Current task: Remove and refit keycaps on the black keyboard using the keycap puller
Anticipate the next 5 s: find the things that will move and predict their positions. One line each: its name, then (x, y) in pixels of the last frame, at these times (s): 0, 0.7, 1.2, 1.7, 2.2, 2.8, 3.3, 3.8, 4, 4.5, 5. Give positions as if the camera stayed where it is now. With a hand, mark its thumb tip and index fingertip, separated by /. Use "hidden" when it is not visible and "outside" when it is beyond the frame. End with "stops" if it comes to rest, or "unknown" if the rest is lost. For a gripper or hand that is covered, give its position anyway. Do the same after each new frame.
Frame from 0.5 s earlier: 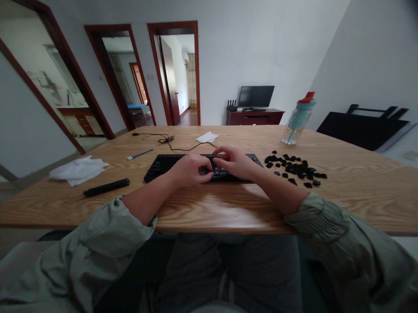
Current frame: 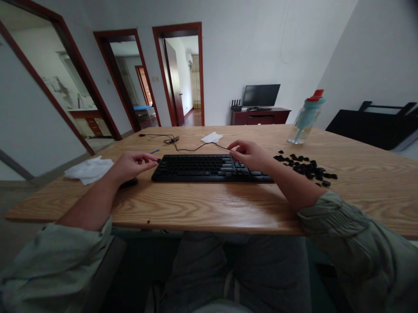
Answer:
black keycap: (159, 161) (212, 172) (214, 171) (216, 174) hidden hidden hidden hidden hidden hidden hidden
left hand: (158, 166)/(158, 164) (211, 173)/(211, 173) (213, 174)/(215, 173) (213, 175)/(216, 175) (213, 179)/(216, 176) (212, 179)/(216, 174) (208, 169)/(212, 165) (176, 141)/(177, 139) stops
right hand: (229, 154)/(228, 152) (228, 162)/(225, 161) (230, 162)/(226, 162) (231, 164)/(226, 164) (230, 168)/(223, 169) (232, 162)/(227, 163) (293, 128)/(286, 130) (307, 160)/(304, 160) (306, 162)/(303, 161) (309, 152)/(303, 153) (320, 153)/(317, 154)

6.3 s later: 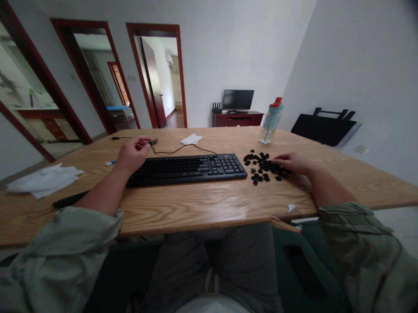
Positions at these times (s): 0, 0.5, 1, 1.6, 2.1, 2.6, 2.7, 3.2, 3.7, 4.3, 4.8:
right hand: (271, 162)/(271, 163) (276, 158)/(275, 160) (267, 163)/(267, 162) (256, 163)/(255, 164) (263, 161)/(259, 161) (267, 160)/(265, 159) (269, 159)/(267, 159) (262, 165)/(265, 167) (260, 164)/(263, 167) (267, 152)/(265, 155) (268, 152)/(268, 154)

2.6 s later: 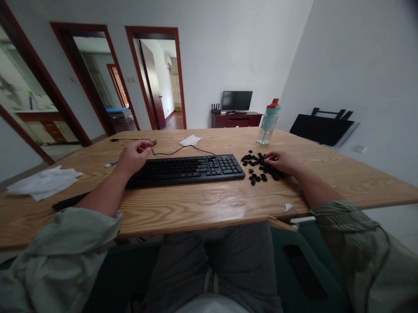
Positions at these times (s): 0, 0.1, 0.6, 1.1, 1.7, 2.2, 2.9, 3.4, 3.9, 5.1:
left hand: (151, 148)/(153, 146) (151, 148)/(153, 147) (152, 148)/(153, 147) (151, 148)/(153, 146) (151, 149)/(153, 147) (152, 148)/(153, 147) (158, 151)/(159, 150) (158, 152)/(160, 151) (158, 151)/(159, 151) (218, 185)/(219, 180)
right hand: (265, 160)/(263, 160) (267, 159)/(265, 159) (260, 165)/(263, 167) (258, 165)/(261, 167) (264, 153)/(263, 156) (266, 152)/(265, 154) (264, 185)/(263, 187) (260, 179)/(257, 179) (260, 176)/(258, 176) (219, 179)/(224, 178)

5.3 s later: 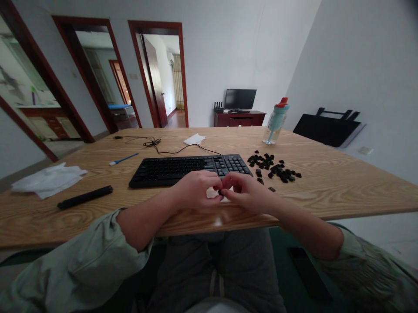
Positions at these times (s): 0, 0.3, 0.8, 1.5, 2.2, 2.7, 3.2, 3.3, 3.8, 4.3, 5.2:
black keycap: (220, 191) (212, 194) (194, 193) stops
black keycap: hidden hidden (259, 180) (259, 178) (240, 173) (216, 154) (212, 144) (211, 145) (220, 155) stops
left hand: (220, 196)/(220, 193) (210, 199)/(211, 196) (195, 198)/(193, 193) (196, 197)/(195, 189) (198, 196)/(195, 190) (216, 158)/(219, 151) (214, 147)/(212, 145) (213, 147)/(211, 145) (190, 148)/(194, 145) stops
right hand: (221, 192)/(221, 191) (246, 190)/(244, 190) (276, 182)/(269, 180) (263, 178)/(258, 179) (243, 176)/(236, 172) (217, 155)/(214, 152) (211, 146)/(214, 144) (212, 147)/(213, 145) (221, 155)/(220, 156) stops

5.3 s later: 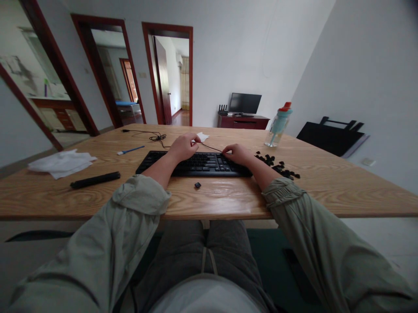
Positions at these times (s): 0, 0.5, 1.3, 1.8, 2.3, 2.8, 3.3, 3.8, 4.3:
left hand: (195, 145)/(199, 144) (195, 145)/(199, 144) (196, 146)/(200, 146) (197, 147)/(201, 146) (196, 146)/(200, 146) (197, 146)/(200, 144) (197, 147)/(201, 145) (198, 147)/(202, 146) (200, 171)/(201, 169)

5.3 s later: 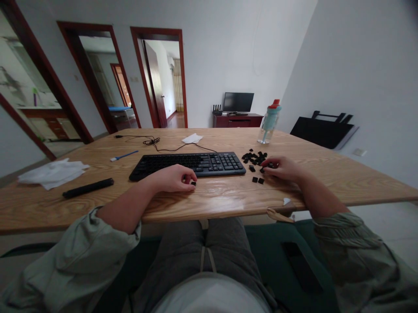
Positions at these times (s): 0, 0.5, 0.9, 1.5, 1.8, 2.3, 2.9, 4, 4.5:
black keycap: hidden hidden (255, 162) (208, 180) (207, 187) stops
left hand: (194, 188)/(196, 184) (195, 185)/(195, 183) (195, 180)/(194, 177) (191, 190)/(193, 186) (195, 187)/(194, 187) (196, 192)/(199, 187) (193, 190)/(198, 186) (197, 189)/(199, 185) unknown
right hand: (263, 170)/(261, 168) (261, 172)/(259, 171) (255, 165)/(252, 162) (209, 187)/(203, 184) (210, 192)/(204, 189) (211, 192)/(206, 189) (212, 191)/(207, 189) (215, 192)/(207, 184) (267, 164)/(265, 163)

